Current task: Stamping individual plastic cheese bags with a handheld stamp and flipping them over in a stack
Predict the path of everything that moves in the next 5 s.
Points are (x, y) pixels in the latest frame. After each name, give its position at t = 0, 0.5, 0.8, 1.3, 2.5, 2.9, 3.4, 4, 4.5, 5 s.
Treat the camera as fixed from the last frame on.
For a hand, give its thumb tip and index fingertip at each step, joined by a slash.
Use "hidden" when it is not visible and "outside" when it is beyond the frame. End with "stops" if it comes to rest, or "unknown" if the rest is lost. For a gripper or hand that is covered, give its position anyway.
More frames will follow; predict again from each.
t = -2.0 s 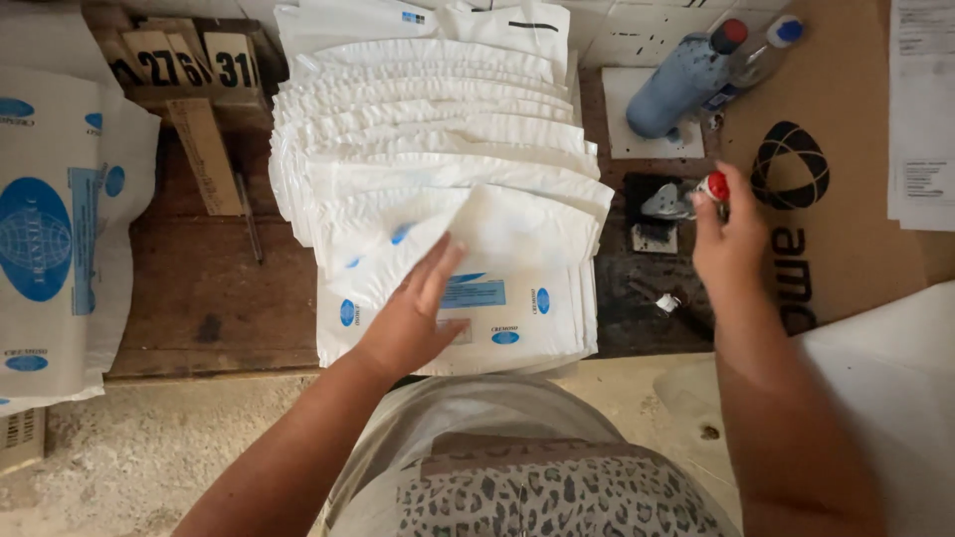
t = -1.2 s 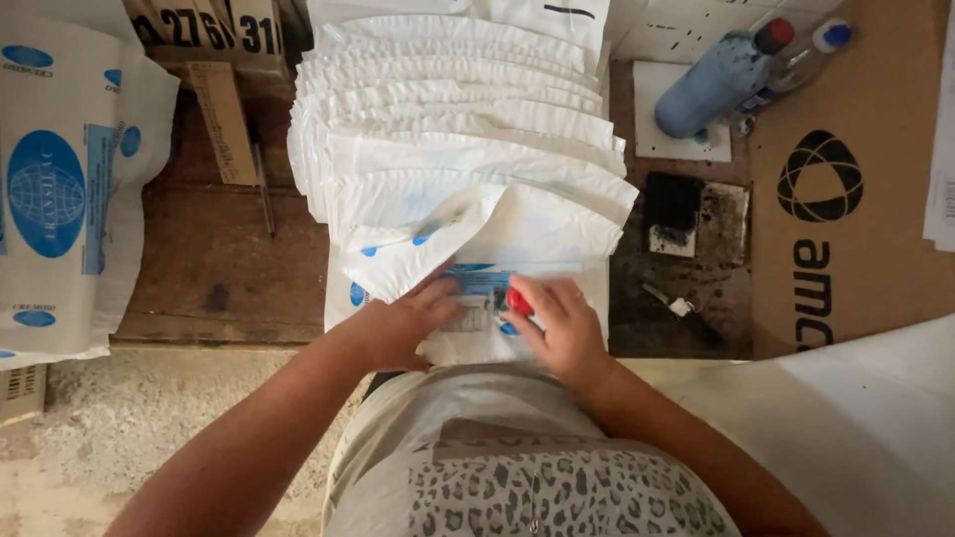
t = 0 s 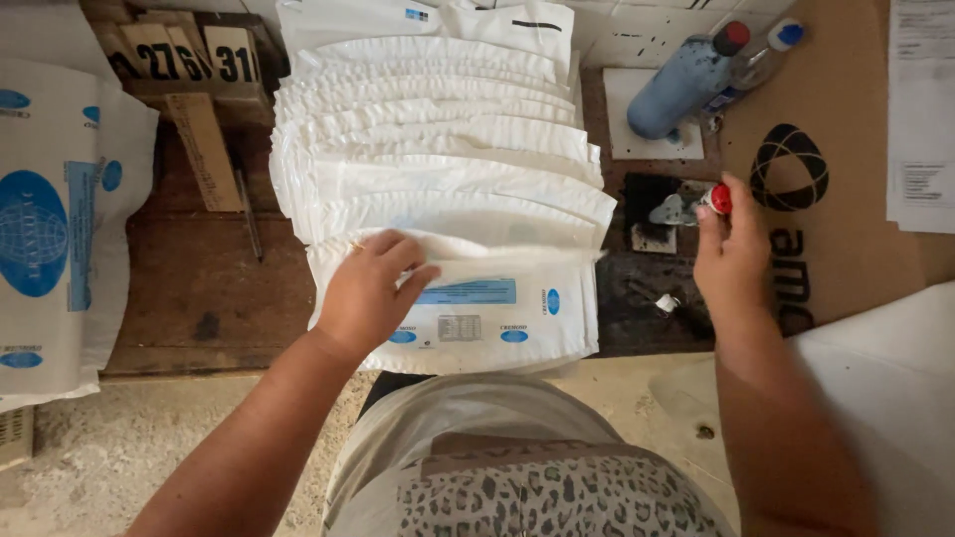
red-knobbed hand stamp: (689, 204) (672, 204) (685, 207) (516, 288) (682, 199) (677, 217) (516, 300) (718, 200) (686, 199) (702, 209)
white and blue plastic cheese bag: (460, 254) (464, 220) (462, 219) (476, 207) (476, 207) hidden hidden hidden hidden hidden
white and blue plastic cheese bag: (470, 313) (470, 313) (470, 313) (470, 313) (462, 247) (467, 229) (469, 229) (469, 229) hidden hidden
white and blue plastic cheese bag: hidden hidden hidden hidden (477, 311) (477, 311) (477, 311) (461, 295) (469, 235) (470, 216)
left hand: (431, 271)/(419, 272) (447, 287)/(433, 231) (455, 329)/(471, 245) (434, 370)/(462, 332) (424, 264)/(425, 249) (455, 335)/(470, 257) (451, 374)/(464, 328) (444, 344)/(443, 338) (438, 245)/(428, 244) (442, 218)/(431, 206)
right hand: (705, 209)/(726, 179) (684, 200)/(706, 173) (701, 210)/(730, 182) (515, 294)/(522, 256) (690, 199)/(712, 170) (700, 216)/(717, 193) (518, 313)/(521, 277) (739, 210)/(768, 178) (694, 201)/(715, 173) (710, 214)/(749, 186)

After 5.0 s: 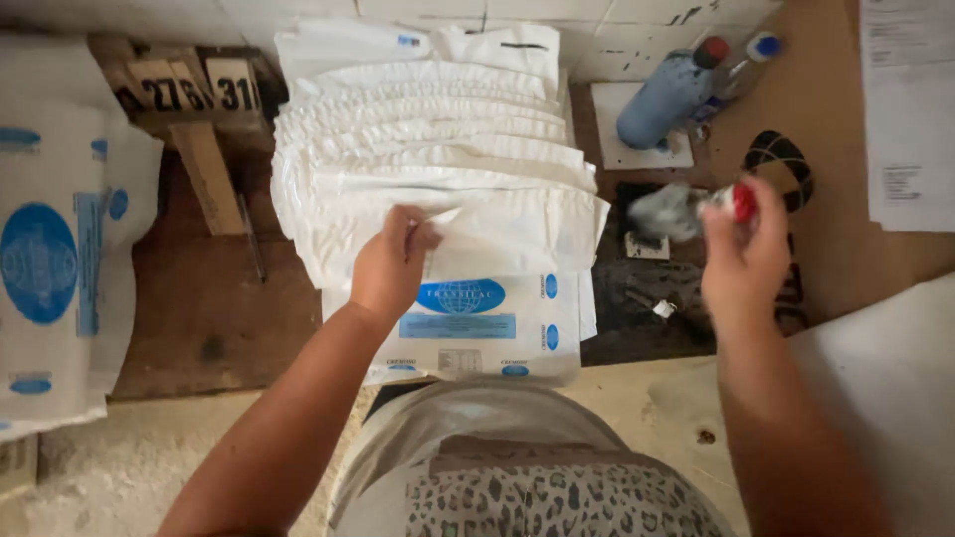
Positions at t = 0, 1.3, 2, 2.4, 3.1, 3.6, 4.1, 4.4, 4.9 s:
red-knobbed hand stamp: (686, 210) (626, 307) (681, 209) (664, 203) (515, 307) (603, 243) (675, 197) (656, 195) (682, 186)
white and blue plastic cheese bag: (463, 231) (458, 253) hidden hidden hidden hidden hidden hidden hidden
white and blue plastic cheese bag: (463, 325) (463, 325) (467, 226) (463, 191) (457, 210) stops
left hand: (435, 234)/(424, 224) (423, 393)/(460, 341) (422, 250)/(417, 239) (407, 210)/(394, 190) (460, 329)/(482, 249) (450, 361)/(463, 313) (460, 350)/(460, 323) (440, 353)/(446, 326) (483, 352)/(490, 300)
right hand: (694, 215)/(729, 186) (644, 310)/(663, 280) (691, 216)/(714, 188) (670, 202)/(691, 173) (515, 317)/(519, 286) (619, 233)/(637, 198) (684, 194)/(709, 161) (659, 190)/(678, 158) (696, 184)/(723, 156)

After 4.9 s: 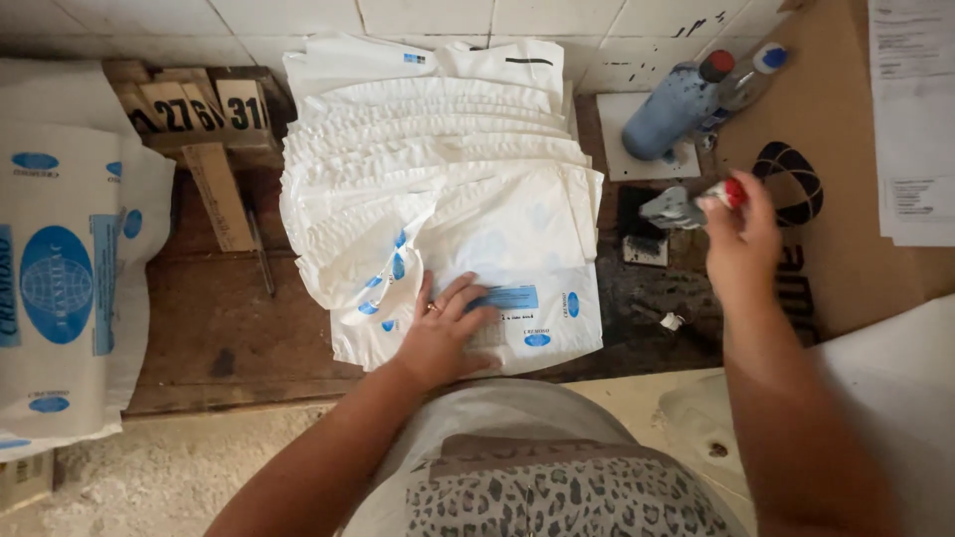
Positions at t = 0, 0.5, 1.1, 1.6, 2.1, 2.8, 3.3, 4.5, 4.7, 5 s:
red-knobbed hand stamp: (689, 204) (667, 289) (561, 288) (528, 306) (596, 255) (677, 210) (666, 211) (544, 262) (614, 282) (640, 337)
white and blue plastic cheese bag: (485, 313) (485, 313) (485, 313) (479, 242) (456, 223) (474, 222) hidden hidden hidden hidden
white and blue plastic cheese bag: hidden hidden hidden (476, 313) (476, 313) (499, 274) (483, 229) (463, 220) stops
left hand: (488, 367)/(495, 315) (496, 318)/(488, 311) (496, 342)/(488, 306) (463, 219)/(452, 223) (474, 343)/(487, 277) (475, 305)/(470, 299) (458, 255)/(448, 258) (428, 358)/(454, 310) (439, 349)/(452, 311) (457, 335)/(462, 292)
right hand: (704, 203)/(731, 176) (709, 288)/(727, 259) (595, 265)/(575, 241) (521, 316)/(532, 281) (612, 250)/(629, 213) (682, 211)/(706, 180) (669, 216)/(690, 189) (556, 270)/(574, 232) (640, 278)/(660, 252) (673, 322)/(683, 319)

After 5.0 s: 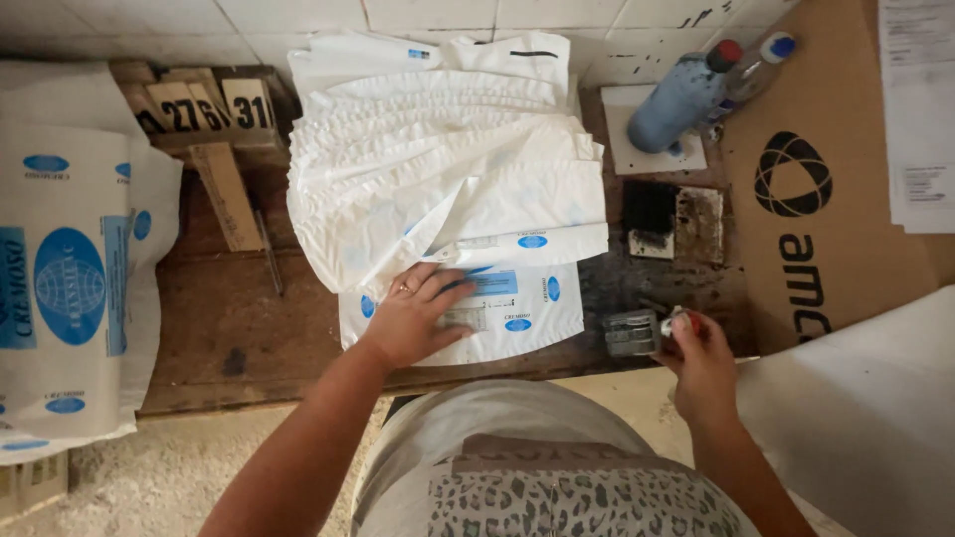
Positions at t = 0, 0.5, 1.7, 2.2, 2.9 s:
red-knobbed hand stamp: (649, 331) (649, 325) (635, 311) stops
white and blue plastic cheese bag: (470, 216) (470, 216) (463, 215) (451, 244) (432, 226)
left hand: (467, 332)/(471, 290) (461, 322)/(466, 288) (384, 251)/(353, 161) (398, 313)/(411, 278) (374, 264)/(373, 254)
right hand: (683, 316)/(692, 313) (667, 331)/(696, 318) (457, 364)/(470, 308) (478, 275)/(510, 223) (422, 284)/(433, 234)

